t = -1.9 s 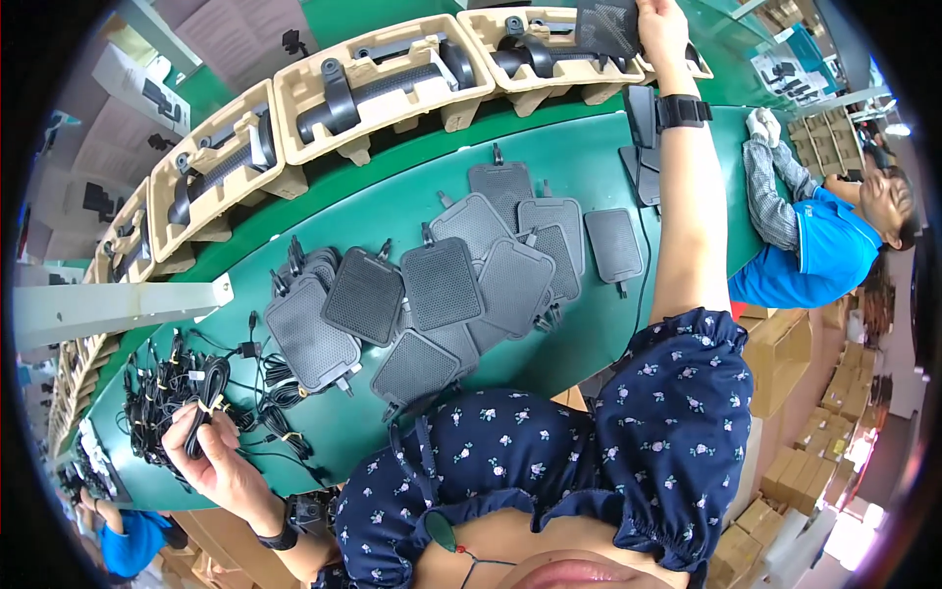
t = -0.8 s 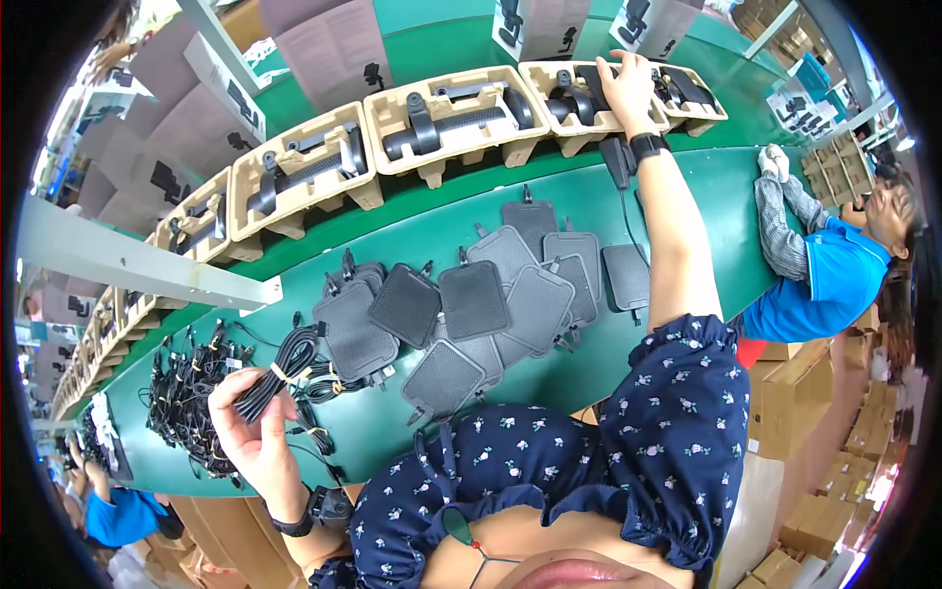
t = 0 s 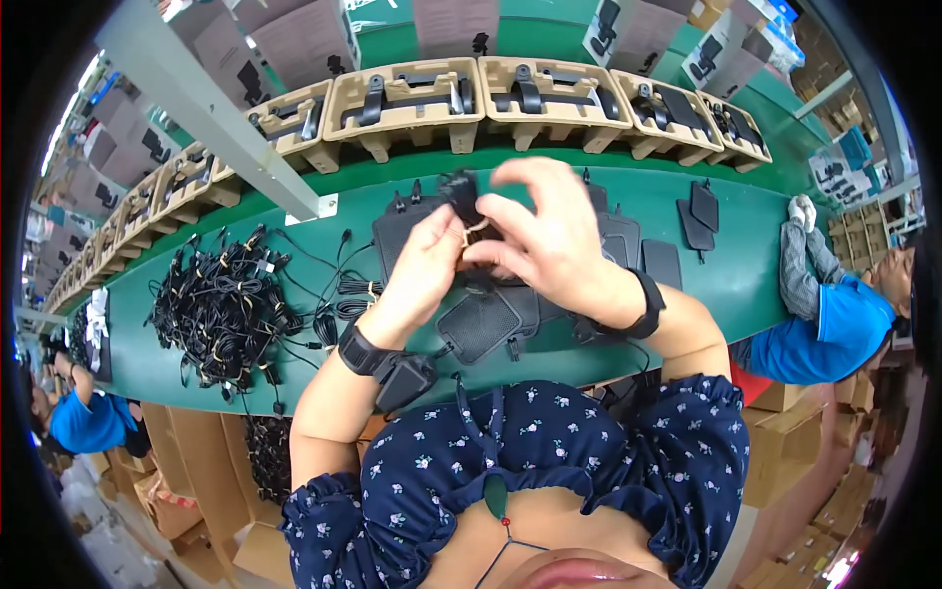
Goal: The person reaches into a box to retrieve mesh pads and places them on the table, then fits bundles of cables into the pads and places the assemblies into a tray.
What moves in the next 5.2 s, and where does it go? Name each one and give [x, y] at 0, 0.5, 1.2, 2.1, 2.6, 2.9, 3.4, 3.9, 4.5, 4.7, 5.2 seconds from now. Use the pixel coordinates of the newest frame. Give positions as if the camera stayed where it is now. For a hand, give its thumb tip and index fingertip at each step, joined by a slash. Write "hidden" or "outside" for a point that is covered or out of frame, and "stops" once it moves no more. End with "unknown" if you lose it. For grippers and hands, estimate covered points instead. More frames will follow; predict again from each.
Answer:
black mesh pad: [462, 250] [462, 250] [462, 250] [462, 250] [462, 250] [462, 250] [436, 241] [644, 66] [645, 84] [623, 98] [507, 121]
bundled black cable: hidden hidden [342, 308] [342, 308] [342, 308] [342, 308] [342, 308] [346, 304] [307, 346] [296, 324] [350, 244]
left hand: [467, 212]/[494, 214] [435, 246]/[439, 210] [282, 301]/[267, 284] [288, 297]/[277, 283] [292, 288]/[283, 273] [294, 290]/[288, 274] [300, 292]/[297, 278] [335, 323]/[328, 305] [308, 361]/[300, 339] [309, 345]/[298, 317] [338, 300]/[318, 247]
right hand: [489, 249]/[485, 202] [593, 156]/[586, 131] [657, 92]/[656, 92] [656, 85]/[663, 82] [661, 86]/[662, 82] [515, 238]/[507, 192] [471, 262]/[435, 215] [648, 79]/[659, 79] [660, 94]/[680, 84] [613, 89]/[621, 78] [379, 242]/[355, 219]

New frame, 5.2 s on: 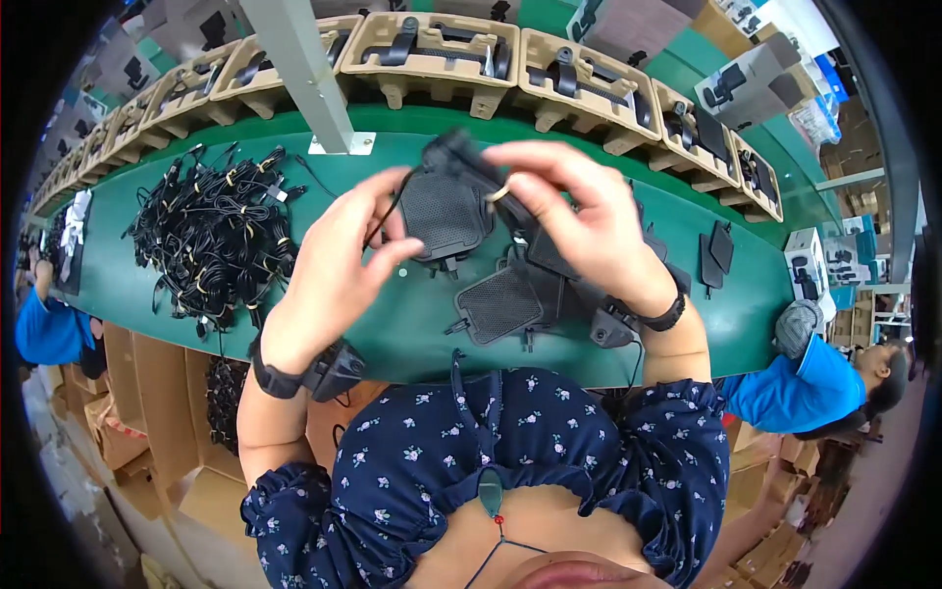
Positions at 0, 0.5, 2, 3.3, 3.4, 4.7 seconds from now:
black mesh pad: [552, 250] [552, 250] [552, 250] [552, 250] [552, 250] [683, 111]
left hand: [418, 246]/[413, 176] [463, 250]/[476, 276] [311, 248]/[300, 228] [313, 241]/[310, 223] [315, 239]/[313, 221] [305, 248]/[306, 232]
right hand: [517, 192]/[496, 157] [487, 263]/[435, 227] [691, 113]/[698, 116] [694, 121]/[693, 121] [695, 122]/[694, 122] [698, 108]/[710, 104]

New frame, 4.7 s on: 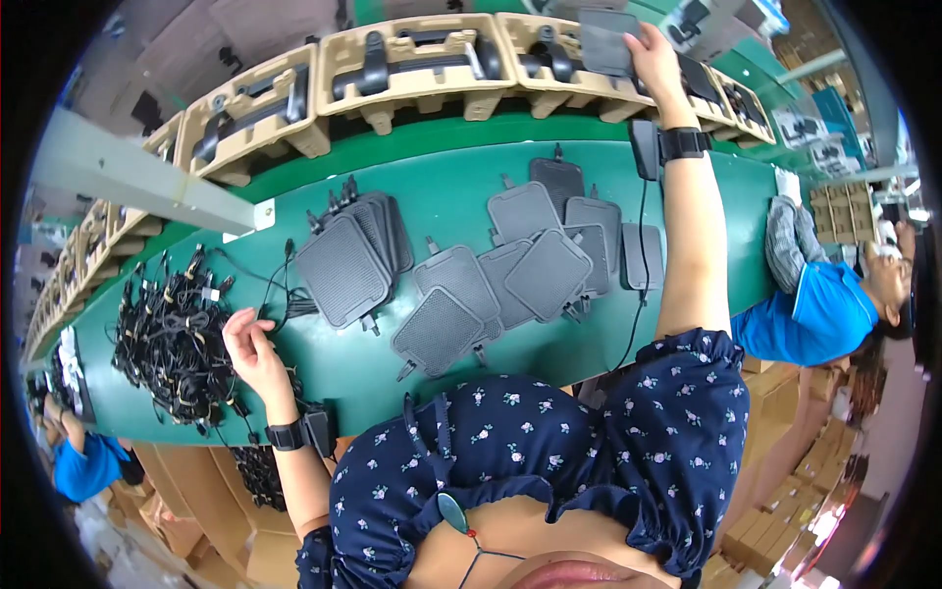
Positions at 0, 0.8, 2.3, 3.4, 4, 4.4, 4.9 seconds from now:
black mesh pad: [606, 41] [675, 71] stops
stack of black mesh pads: [350, 261] [350, 261] [331, 244] hidden [344, 260] [342, 263] [344, 254]
bundled black cable: [300, 303] [313, 316] [423, 168] [611, 65] hidden hidden hidden
left hand: [256, 327]/[251, 313] [316, 319]/[305, 293] [283, 263]/[258, 239] unknown
right hand: [623, 33]/[638, 24] [419, 117]/[401, 97] [447, 185]/[431, 149] [615, 55]/[619, 51] [596, 35]/[609, 41] [605, 39]/[624, 36] [627, 57]/[629, 52]

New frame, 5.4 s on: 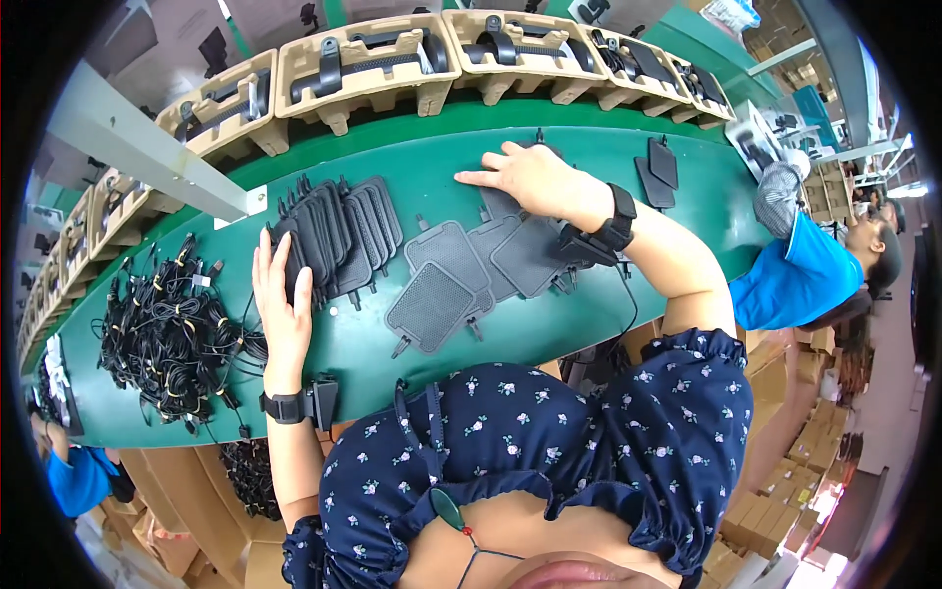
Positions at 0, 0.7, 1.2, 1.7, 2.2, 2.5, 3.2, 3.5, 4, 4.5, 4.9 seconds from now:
black mesh pad: [503, 196] [575, 21] [563, 39] [579, 57] stops
bundled black cable: hidden [260, 354] [260, 354] [260, 354] [260, 354] [274, 362] [283, 279] [296, 281] [312, 228] [323, 221] [470, 105]
left hand: [305, 271]/[288, 237] [318, 292]/[297, 252] [312, 293]/[295, 254] [310, 299]/[285, 260] [248, 362]/[237, 341] [280, 382]/[281, 354] [238, 389]/[217, 356] [278, 293]/[240, 258] [315, 249]/[324, 222] [306, 263]/[320, 223] [346, 288]/[352, 271]
right hand: [521, 189]/[468, 177] [585, 36]/[589, 37] [594, 45]/[605, 45] [639, 71]/[636, 66] [563, 43]/[555, 24] [318, 241]/[297, 239] [293, 295]/[275, 273] [306, 296]/[292, 274] [317, 238]/[317, 219] [322, 217]/[320, 196] [358, 296]/[307, 268]

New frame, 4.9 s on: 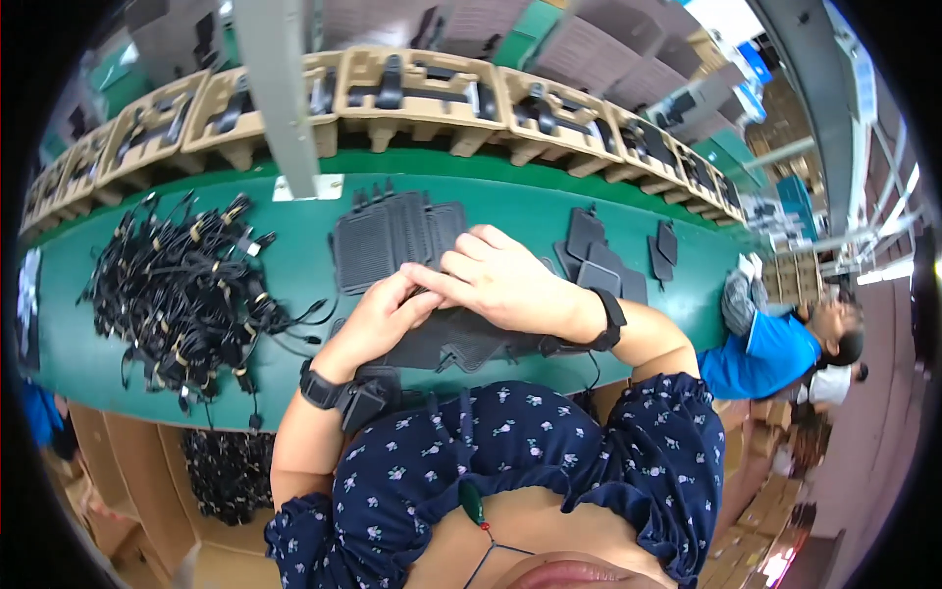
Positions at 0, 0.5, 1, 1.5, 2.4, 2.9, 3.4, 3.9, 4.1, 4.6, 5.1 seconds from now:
black mesh pad: [584, 233] [584, 233] [584, 233] [584, 233] [584, 233] [584, 233] [574, 239] [583, 219] [616, 186] [642, 130] [607, 108]
stack of black mesh pads: [395, 243] [395, 243] [395, 243] [395, 243] [395, 243] [395, 243] [395, 243] [395, 243] [391, 246] [410, 253] [421, 253]
bundled black cable: [567, 161] [650, 131] [633, 123] hidden hidden hidden hidden hidden hidden hidden hidden
left hand: [435, 294]/[439, 279] [354, 239]/[349, 218] [334, 242]/[330, 225] [335, 241]/[333, 226] [331, 242]/[331, 226] [336, 243]/[337, 228] [347, 240]/[349, 224] [337, 239]/[341, 226] [343, 237]/[340, 212] [391, 249]/[396, 216] [404, 246]/[409, 218]
right hand: [453, 304]/[418, 264] [661, 121]/[662, 125] [628, 111]/[633, 118] [635, 121]/[643, 123] [639, 134]/[642, 135] [596, 175]/[610, 168] [573, 278]/[572, 207] [588, 231]/[590, 218] [641, 173]/[639, 163] [654, 109]/[652, 104] [600, 100]/[606, 85]

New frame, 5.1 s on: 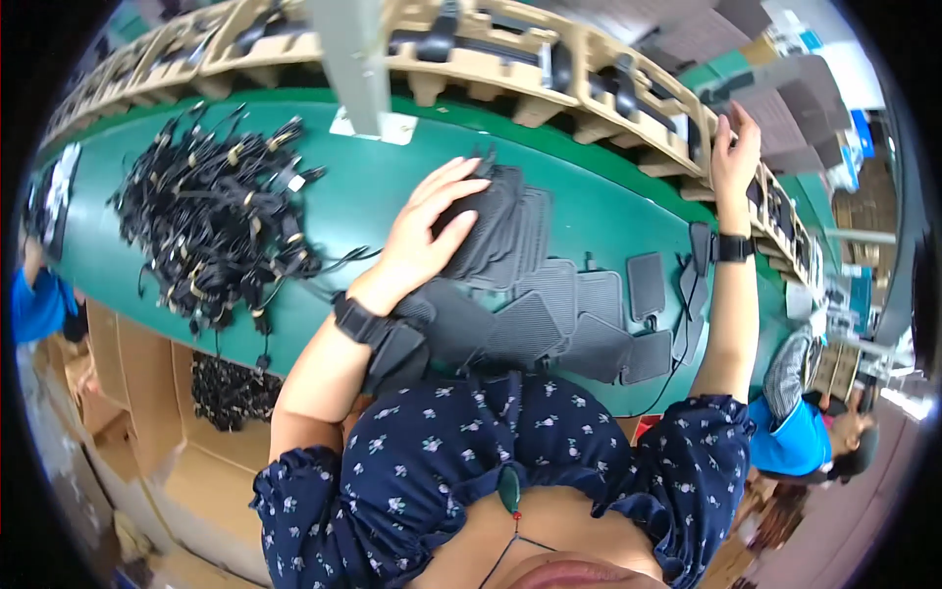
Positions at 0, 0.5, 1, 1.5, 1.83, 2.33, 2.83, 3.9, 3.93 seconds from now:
stack of black mesh pads: [489, 225] [507, 195] [486, 204] [466, 213] stops
bundled black cable: [258, 312] [248, 282] [237, 241] [488, 169] [508, 206] [750, 167] hidden hidden hidden
left hand: [472, 216]/[486, 185] [493, 207]/[492, 169] [500, 214]/[494, 166] [458, 204]/[474, 194] [482, 232]/[496, 205] [411, 189]/[412, 164] unknown
right hand: [723, 119]/[733, 105] [268, 319]/[258, 313] [257, 251]/[260, 227] [494, 176]/[492, 165] [526, 215]/[512, 177] [765, 166]/[763, 159] [731, 144]/[741, 145] [741, 172]/[743, 172] [739, 174]/[743, 174]

